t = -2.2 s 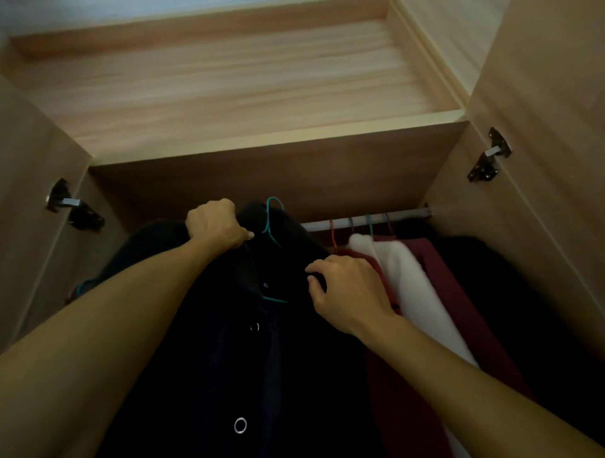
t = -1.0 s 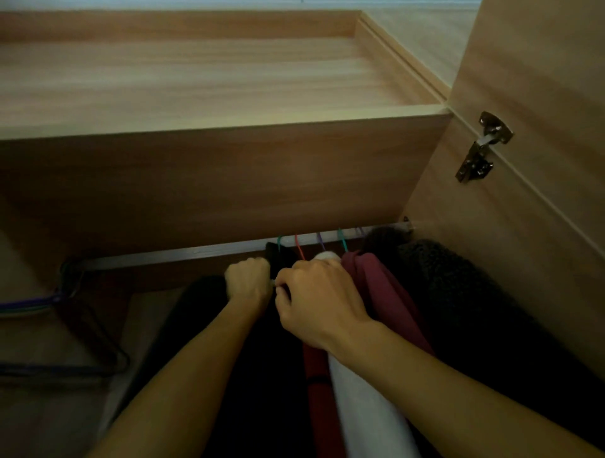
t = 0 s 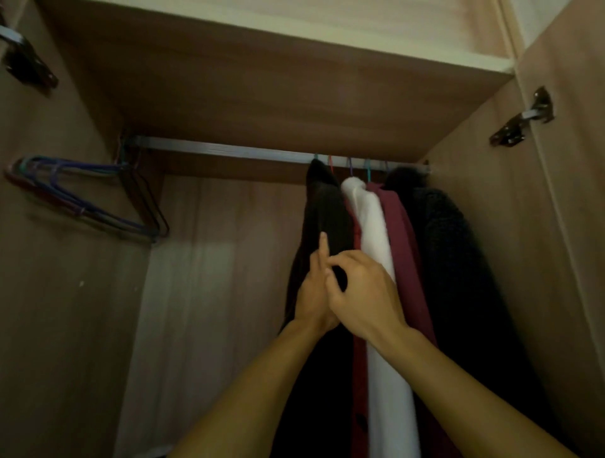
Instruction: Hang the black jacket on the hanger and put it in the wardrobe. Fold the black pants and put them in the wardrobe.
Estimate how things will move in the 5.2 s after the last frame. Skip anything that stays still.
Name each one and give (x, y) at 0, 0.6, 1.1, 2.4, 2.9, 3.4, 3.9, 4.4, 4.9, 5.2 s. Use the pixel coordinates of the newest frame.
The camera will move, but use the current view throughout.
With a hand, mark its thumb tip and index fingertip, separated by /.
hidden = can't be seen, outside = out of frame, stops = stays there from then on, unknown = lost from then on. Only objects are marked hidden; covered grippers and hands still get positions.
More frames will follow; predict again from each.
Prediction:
black jacket on a teal hanger: (320, 364) (306, 443) (306, 443) (306, 443) hidden hidden hidden hidden hidden hidden
left hand: (351, 273)/(320, 231) (355, 342)/(328, 291) outside unknown
right hand: (329, 271)/(324, 265) (372, 327)/(361, 300) outside unknown

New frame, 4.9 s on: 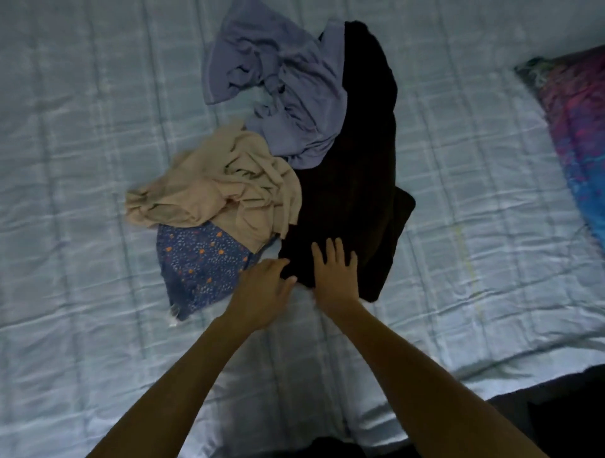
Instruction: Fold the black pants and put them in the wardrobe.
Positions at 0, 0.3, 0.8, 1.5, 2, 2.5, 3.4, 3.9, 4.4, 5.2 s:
black pants: (354, 184) (356, 183) (369, 220) (551, 237) (387, 287) (339, 345) (230, 216) (266, 275) (287, 310) (235, 387)
left hand: (296, 274)/(285, 258) (291, 264)/(282, 244) (431, 200)/(381, 104) unknown
right hand: (313, 282)/(317, 241) (340, 246)/(329, 237) (548, 190)/(524, 135) outside unknown

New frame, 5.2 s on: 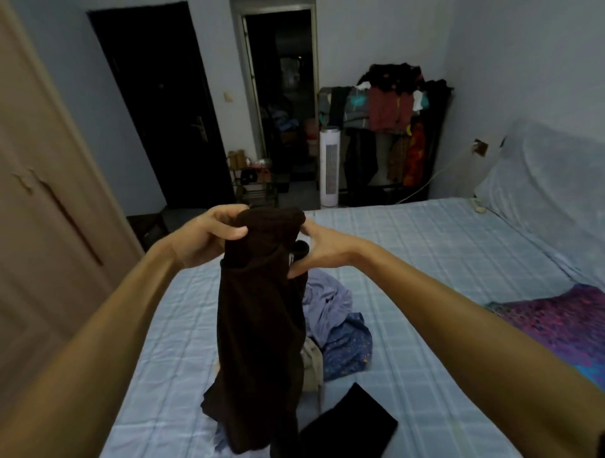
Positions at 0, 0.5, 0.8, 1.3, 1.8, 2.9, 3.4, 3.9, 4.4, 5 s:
black pants: (263, 340) (285, 342) (336, 351) (334, 308) (308, 309) (376, 138) (389, 206) (400, 405) (398, 425) (364, 408)
left hand: (251, 239)/(252, 232) (264, 223)/(256, 212) (350, 285)/(318, 263) (342, 204)/(334, 185) (311, 235)/(324, 217) outside (329, 146)/(339, 134) outside outside outside
right hand: (285, 274)/(281, 220) (272, 233)/(282, 238) (313, 206)/(324, 212) (351, 148)/(356, 157) (352, 200)/(345, 194) outside (481, 165)/(458, 152) outside outside outside

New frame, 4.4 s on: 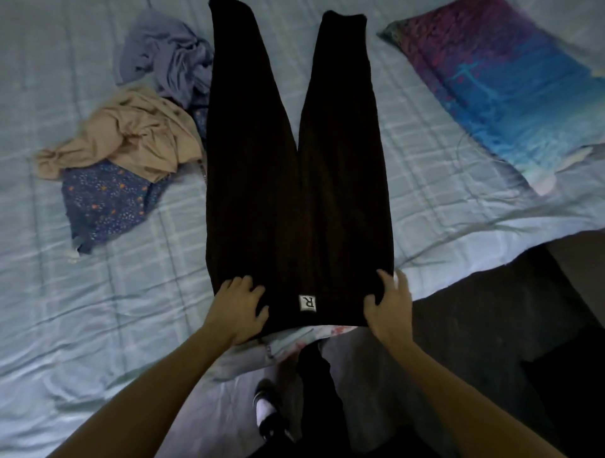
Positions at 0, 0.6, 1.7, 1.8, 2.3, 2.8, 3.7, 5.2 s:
black pants: (301, 184) (266, 180) (268, 193) (274, 191) (277, 174) (269, 189) (269, 189) (267, 170)
left hand: (269, 307)/(261, 293) (237, 377)/(254, 360) (255, 94)/(240, 72) (253, 92)/(232, 72) (223, 69)/(215, 68) (226, 116)/(208, 98) (258, 299)/(256, 272) (234, 261)/(235, 233)
right hand: (369, 294)/(381, 270) (227, 322)/(221, 298) (308, 99)/(325, 112) (313, 92)/(325, 110) outside (239, 152)/(244, 140) (265, 271)/(265, 252) (295, 253)/(295, 225)

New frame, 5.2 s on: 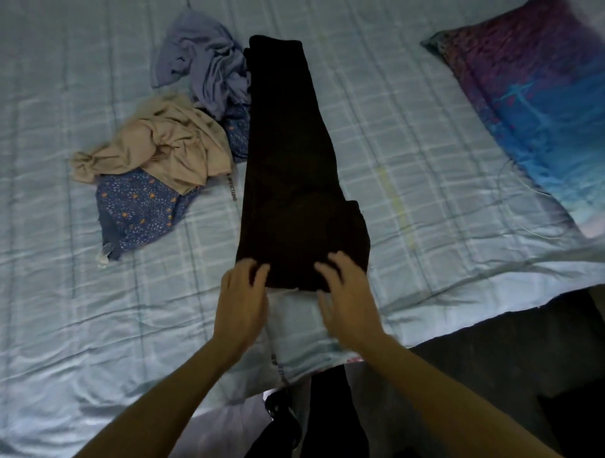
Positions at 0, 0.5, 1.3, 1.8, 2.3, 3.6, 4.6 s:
black pants: (295, 189) (295, 182) (292, 228) (293, 204) (300, 229) (306, 183) (222, 102)
left hand: (257, 290)/(260, 262) (278, 293)/(283, 242) (262, 231)/(261, 205) (273, 297)/(278, 237) (289, 287)/(296, 263) (276, 240)/(285, 195) (209, 194)/(202, 133)
right hand: (320, 290)/(322, 261) (313, 282)/(302, 241) (335, 230)/(325, 194) (316, 282)/(303, 234) (315, 284)/(306, 258) (308, 249)/(298, 200) (258, 173)/(228, 109)

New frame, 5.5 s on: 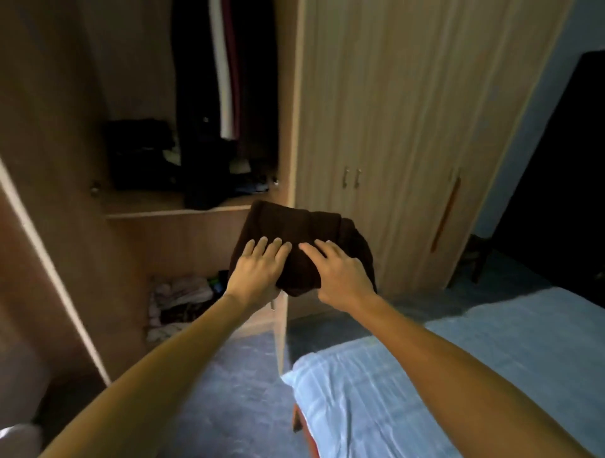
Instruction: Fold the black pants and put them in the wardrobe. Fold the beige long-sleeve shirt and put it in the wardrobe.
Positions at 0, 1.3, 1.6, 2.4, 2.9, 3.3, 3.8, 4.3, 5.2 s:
black pants: (302, 244) (142, 175) (144, 170) (155, 186) (152, 197) (152, 197) hidden hidden hidden
left hand: (273, 299)/(281, 252) (141, 204)/(136, 180) (140, 191)/(136, 173) (155, 192)/(150, 182) (179, 201)/(179, 198) (256, 235)/(257, 236) (450, 419)/(457, 407) outside outside
right hand: (317, 283)/(304, 240) (163, 188)/(147, 165) (160, 183)/(148, 160) (169, 191)/(167, 179) (197, 198)/(202, 192) (279, 238)/(286, 237) (486, 441)/(502, 439) outside outside

